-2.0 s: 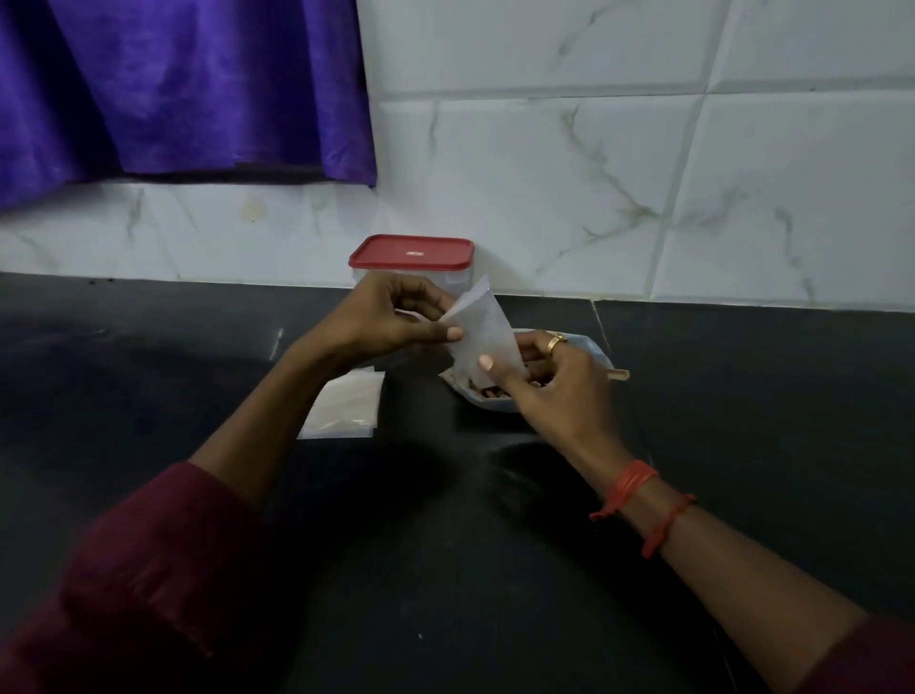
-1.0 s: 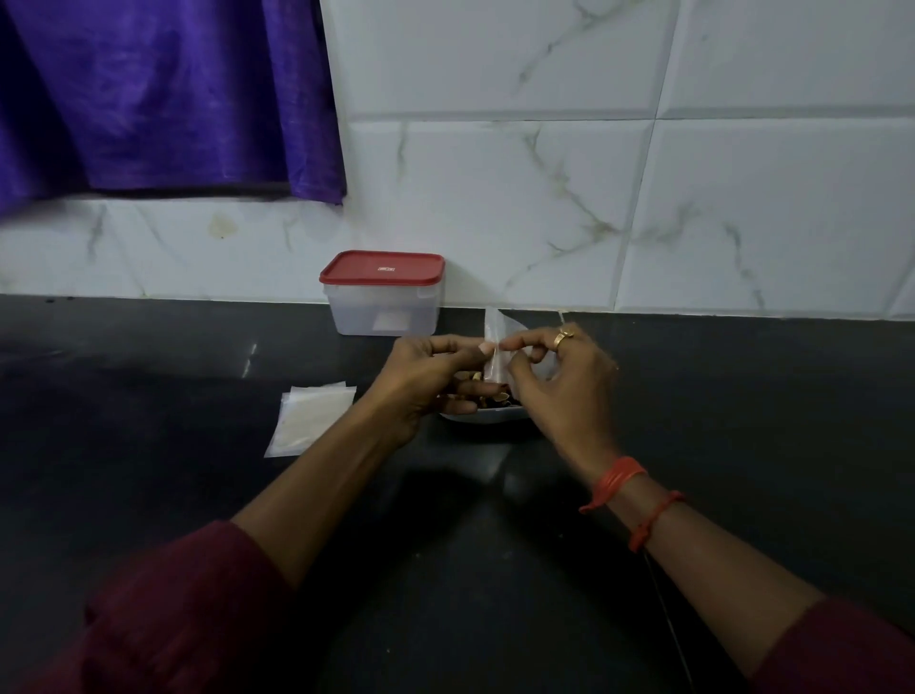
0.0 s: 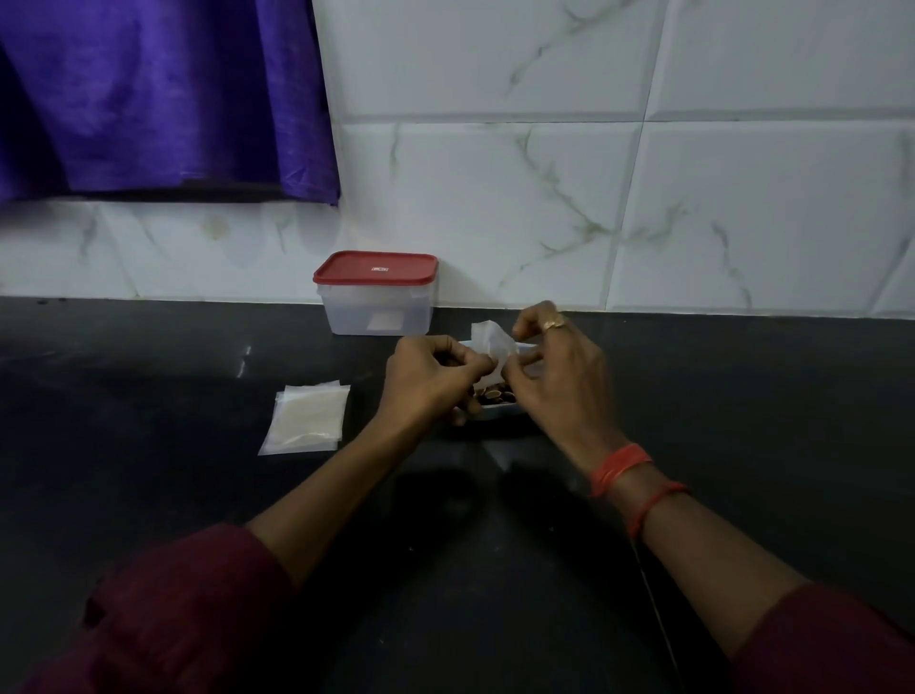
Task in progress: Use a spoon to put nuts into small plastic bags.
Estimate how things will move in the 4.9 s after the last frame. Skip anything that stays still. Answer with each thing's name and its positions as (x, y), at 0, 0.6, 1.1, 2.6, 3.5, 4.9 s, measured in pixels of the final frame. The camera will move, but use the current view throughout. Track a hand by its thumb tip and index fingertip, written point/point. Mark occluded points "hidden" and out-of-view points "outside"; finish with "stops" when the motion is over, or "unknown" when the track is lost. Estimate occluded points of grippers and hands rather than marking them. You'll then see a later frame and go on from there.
small clear zip bag: (493, 351) (486, 354) (474, 353) (435, 351) (437, 368) (428, 358)
small wooden spoon: hidden hidden hidden (549, 372) (534, 349) (524, 324)
left hand: (489, 357)/(479, 369) (464, 346)/(465, 316) (439, 329)/(438, 316) (458, 377)/(444, 313) (461, 386)/(446, 323) (455, 381)/(441, 324)
right hand: (513, 354)/(514, 341) (531, 344)/(507, 337) (509, 369)/(490, 362) (544, 370)/(560, 369) (572, 332)/(564, 337) (548, 315)/(544, 310)

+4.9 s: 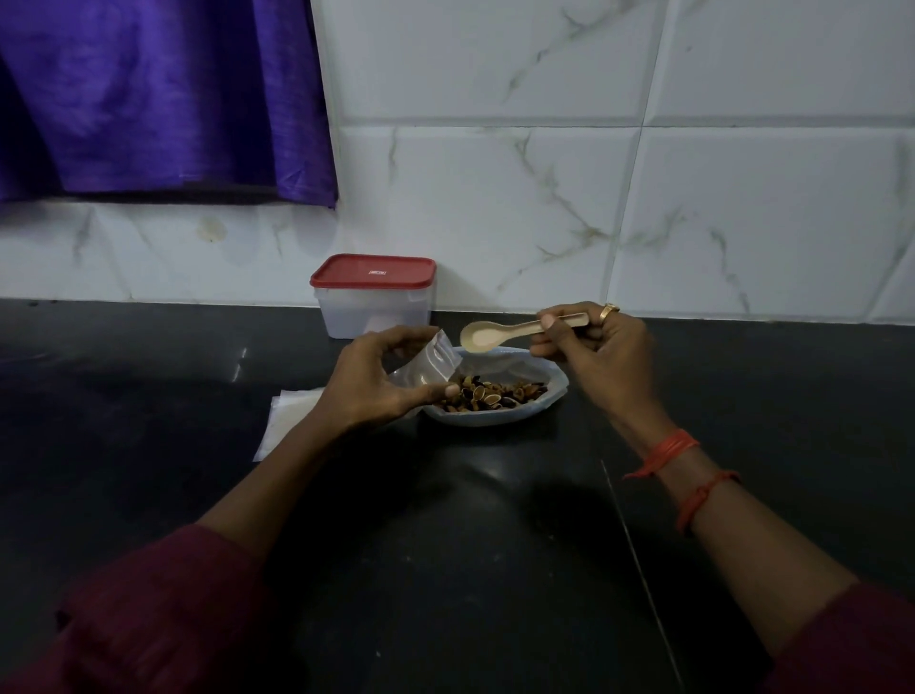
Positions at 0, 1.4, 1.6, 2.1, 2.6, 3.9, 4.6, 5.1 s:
small clear zip bag: (426, 363) (428, 370) (427, 370) (428, 371) (430, 375) (416, 372) (408, 376) (413, 382)
small wooden spoon: (523, 329) (523, 387) (524, 387) (537, 370) (502, 357) (525, 354) (549, 365) (551, 373)
left hand: (454, 387)/(439, 329) (449, 386)/(437, 334) (449, 386)/(435, 332) (453, 391)/(435, 332) (459, 393)/(438, 331) (444, 354)/(414, 301) (430, 393)/(423, 351) (406, 409)/(426, 369)
right hand: (547, 320)/(544, 315) (531, 381)/(530, 387) (537, 376)/(532, 382) (563, 351)/(556, 360) (521, 344)/(513, 345) (541, 354)/(534, 342) (552, 369)/(545, 352) (547, 374)/(547, 362)

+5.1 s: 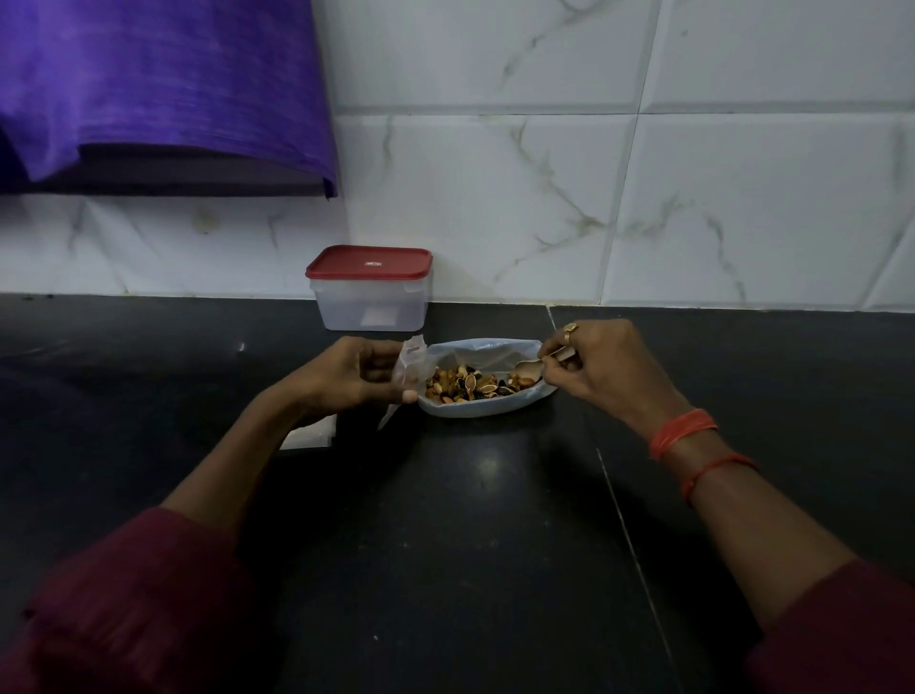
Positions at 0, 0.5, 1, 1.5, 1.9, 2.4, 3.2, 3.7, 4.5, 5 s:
small clear zip bag: (409, 372) (412, 359) (420, 356) (426, 360) (430, 362) (426, 357) (420, 351) (425, 352) stops
small wooden spoon: (546, 362) (535, 368) (520, 377) (528, 363) (521, 338) (483, 340) (537, 363) (537, 365) (534, 366) (526, 372)
left hand: (402, 399)/(422, 359) (428, 369)/(421, 329) (437, 357)/(418, 310) (447, 363)/(425, 318) (454, 377)/(429, 322) (452, 368)/(430, 316) (439, 362)/(414, 308) (446, 376)/(424, 316) stops
right hand: (543, 363)/(542, 351) (545, 357)/(539, 357) (525, 368)/(524, 370) (547, 357)/(543, 359) (546, 332)/(537, 336) (495, 354)/(488, 330) (537, 348)/(536, 350) (542, 346)/(535, 353) (549, 349)/(536, 356) (537, 358)/(529, 364)

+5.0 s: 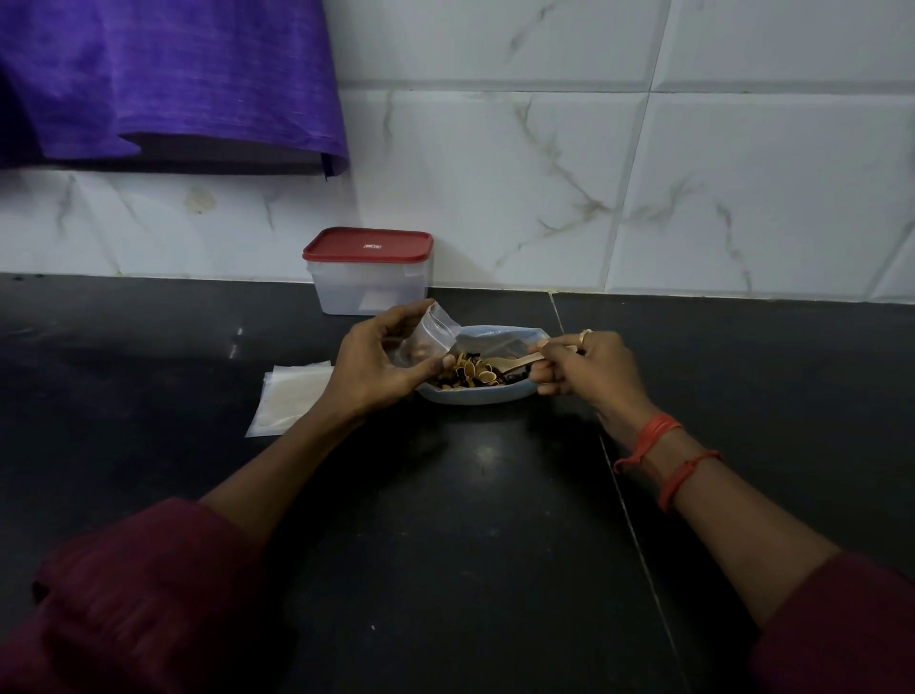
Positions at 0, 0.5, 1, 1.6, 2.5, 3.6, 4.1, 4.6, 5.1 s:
small wooden spoon: (529, 359) (524, 357) (531, 343) (500, 323) (492, 321) (540, 351) (528, 356) (537, 340) (487, 328)
right hand: (541, 345)/(532, 351) (535, 346)/(530, 351) (550, 333)/(539, 339) (524, 312)/(508, 315) (504, 317)/(494, 307) (556, 315)/(537, 340) (547, 331)/(529, 349) (576, 313)/(549, 330) (498, 320)/(486, 314)

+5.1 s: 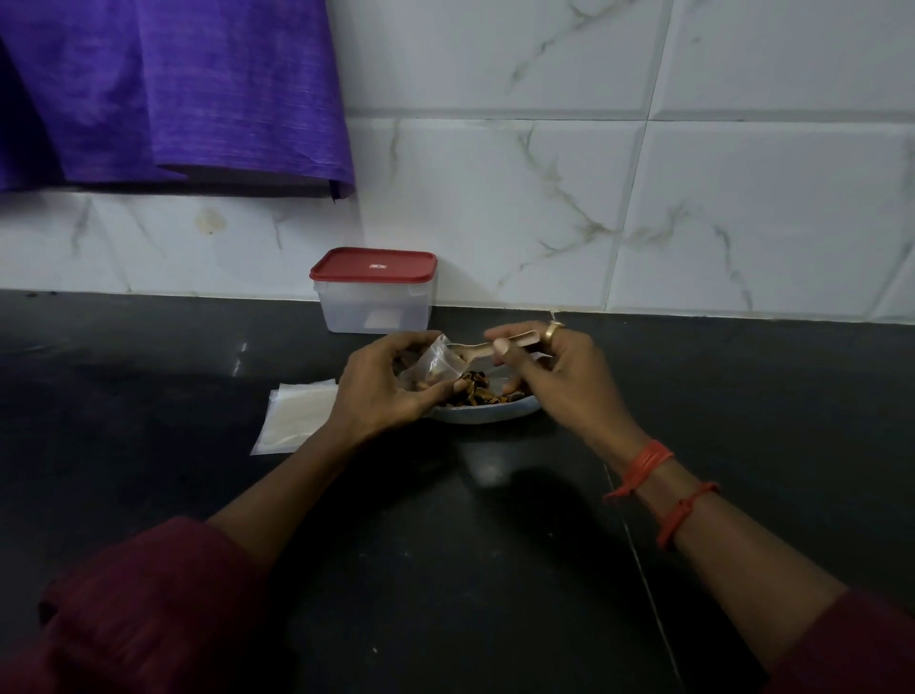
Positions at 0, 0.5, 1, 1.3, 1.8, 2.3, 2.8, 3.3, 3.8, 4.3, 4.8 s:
small clear zip bag: (433, 368) (432, 362) (449, 362) (458, 369) (473, 374) (485, 364) (477, 360) (492, 396) (487, 409) stops
small wooden spoon: (489, 349) (496, 327) (532, 359) (528, 386) stops
left hand: (464, 383)/(440, 333) (456, 370)/(435, 326) (469, 364)/(448, 315) (476, 372)/(458, 317) (496, 408)/(472, 319) (477, 405)/(471, 337) (483, 409)/(476, 343) (480, 408)/(483, 383) (478, 385)/(483, 375) (478, 368)/(478, 364) (487, 372)/(484, 365)
right hand: (501, 340)/(489, 335) (519, 334)/(507, 318) (538, 342)/(533, 344) (523, 370)/(531, 354) (499, 365)/(496, 358) (524, 340)/(522, 334) (519, 334)/(516, 330) (513, 366)/(513, 355) (513, 389)/(501, 374) (504, 374)/(506, 363) (491, 374)/(494, 367)

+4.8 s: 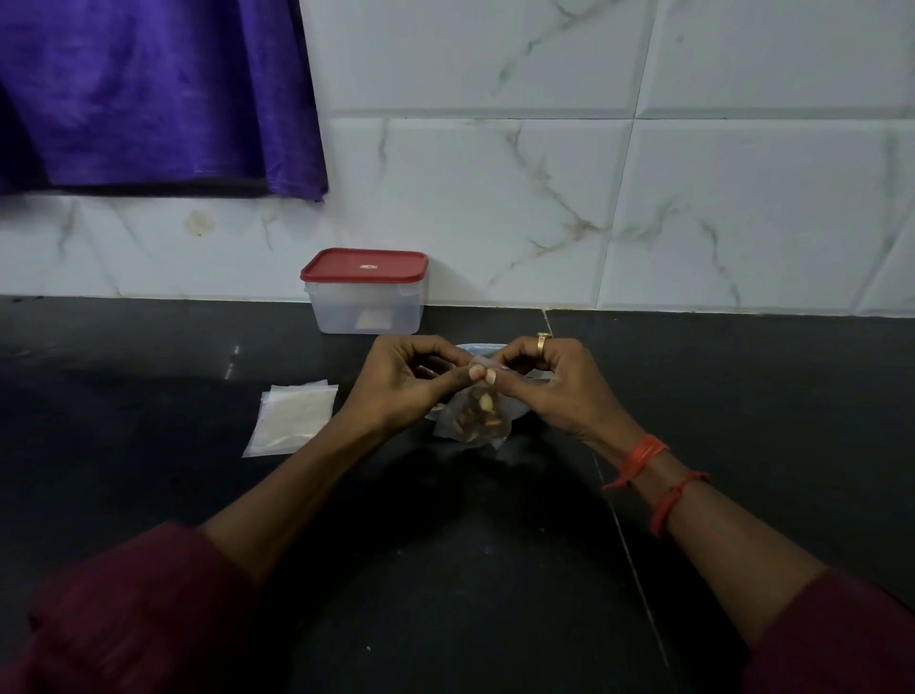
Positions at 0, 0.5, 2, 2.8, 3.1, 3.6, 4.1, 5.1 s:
small clear zip bag: (476, 405) (468, 390) (473, 388) (464, 370) (468, 373) (460, 351) (459, 350) (558, 302)
left hand: (478, 370)/(475, 363) (469, 357)/(466, 357) (464, 353)/(468, 344) (448, 330)/(456, 330) (447, 330)/(454, 329) (422, 312)/(425, 312) (468, 362)/(461, 343) (406, 316)/(417, 324)
right hand: (482, 372)/(485, 366) (488, 373)/(490, 357) (501, 356)/(499, 339) (488, 354)/(498, 359) (490, 355)/(536, 373) (464, 373)/(473, 358) (480, 368)/(479, 349) (572, 302)/(577, 297)

